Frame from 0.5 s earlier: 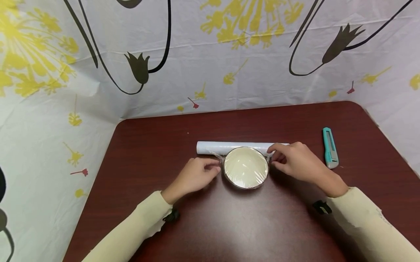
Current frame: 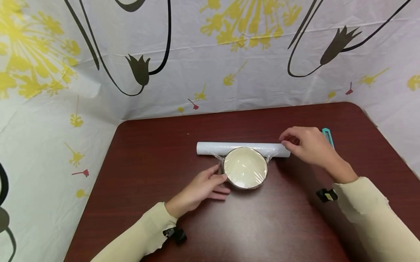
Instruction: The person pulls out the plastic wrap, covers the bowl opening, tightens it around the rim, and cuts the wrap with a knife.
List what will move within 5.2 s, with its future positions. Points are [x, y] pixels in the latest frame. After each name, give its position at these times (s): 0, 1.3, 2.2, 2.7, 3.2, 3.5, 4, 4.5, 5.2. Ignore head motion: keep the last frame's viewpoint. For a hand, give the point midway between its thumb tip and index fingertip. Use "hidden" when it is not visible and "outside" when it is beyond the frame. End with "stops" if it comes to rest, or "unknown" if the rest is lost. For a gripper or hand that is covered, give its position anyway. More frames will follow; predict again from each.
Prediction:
cream bowl with dark rim: [245, 168] [245, 169] [241, 166] [239, 164] [237, 160] [236, 157] [235, 153] [235, 151] [235, 149]
white roll of plastic wrap: [243, 146] [243, 146] [246, 147] [248, 146] [251, 147] [254, 145] [258, 145] [260, 147] [262, 147]
left hand: [226, 171] [233, 170] [228, 164] [227, 158] [227, 153] [226, 149] [227, 141] [227, 137] [228, 133]
right hand: [286, 142] [282, 147] [284, 155] [286, 160] [287, 169] [286, 172] [282, 172] [274, 169] [266, 171]

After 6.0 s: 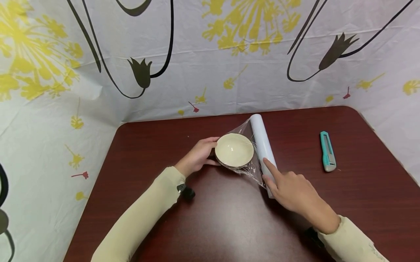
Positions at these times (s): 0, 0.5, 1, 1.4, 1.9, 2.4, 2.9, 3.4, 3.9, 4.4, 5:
white roll of plastic wrap: [264, 151] [265, 152] [267, 152] [267, 152] [269, 151] [270, 151] [271, 152] [276, 152] [279, 152] stops
right hand: [267, 167] [277, 168] [279, 166] [278, 168] [282, 173] [282, 168] [287, 169] [292, 172] [296, 169] [296, 172] [295, 166]

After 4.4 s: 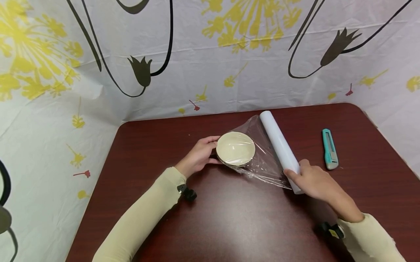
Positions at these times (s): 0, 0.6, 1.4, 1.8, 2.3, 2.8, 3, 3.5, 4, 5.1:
right hand: [298, 170] [297, 165] [300, 170] [299, 169] [300, 167] [300, 167] [301, 166] [319, 153] [340, 149] [335, 151]

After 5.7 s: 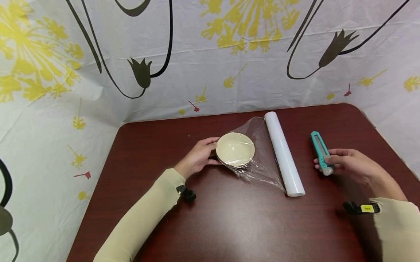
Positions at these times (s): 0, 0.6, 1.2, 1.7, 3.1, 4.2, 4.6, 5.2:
teal utility knife: [322, 153] [323, 151] [321, 147] [315, 146] [283, 137] [274, 135] stops
left hand: [224, 141] [224, 141] [224, 141] [226, 133] [250, 123] [254, 124] [257, 123] [258, 119]
right hand: [325, 156] [328, 152] [324, 147] [316, 143] [286, 137] [276, 135] stops

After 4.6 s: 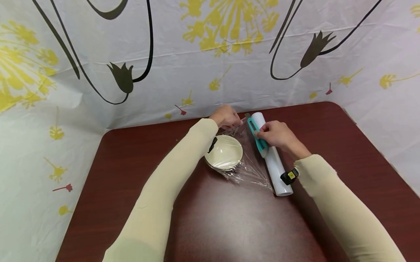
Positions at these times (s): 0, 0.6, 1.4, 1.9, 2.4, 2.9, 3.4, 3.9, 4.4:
teal utility knife: [258, 136] [257, 137] [258, 138] [262, 138] [263, 138] [267, 142] [273, 148] [281, 158] [292, 175]
right hand: [262, 136] [261, 136] [263, 136] [265, 135] [266, 138] [270, 141] [275, 146] [285, 158] [296, 176]

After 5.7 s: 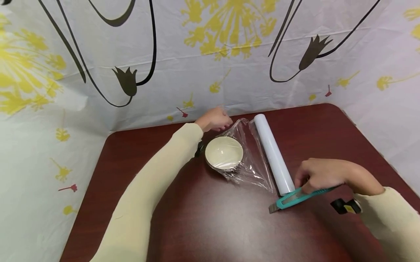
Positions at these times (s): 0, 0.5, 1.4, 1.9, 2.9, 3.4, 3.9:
teal utility knife: [302, 195] [299, 189] [298, 158] [294, 157] [302, 150] [306, 148] [312, 146]
left hand: [235, 123] [216, 130] [214, 142] [213, 145] stops
right hand: [310, 194] [306, 189] [302, 157] [296, 155] [305, 146] [308, 142] [315, 141]

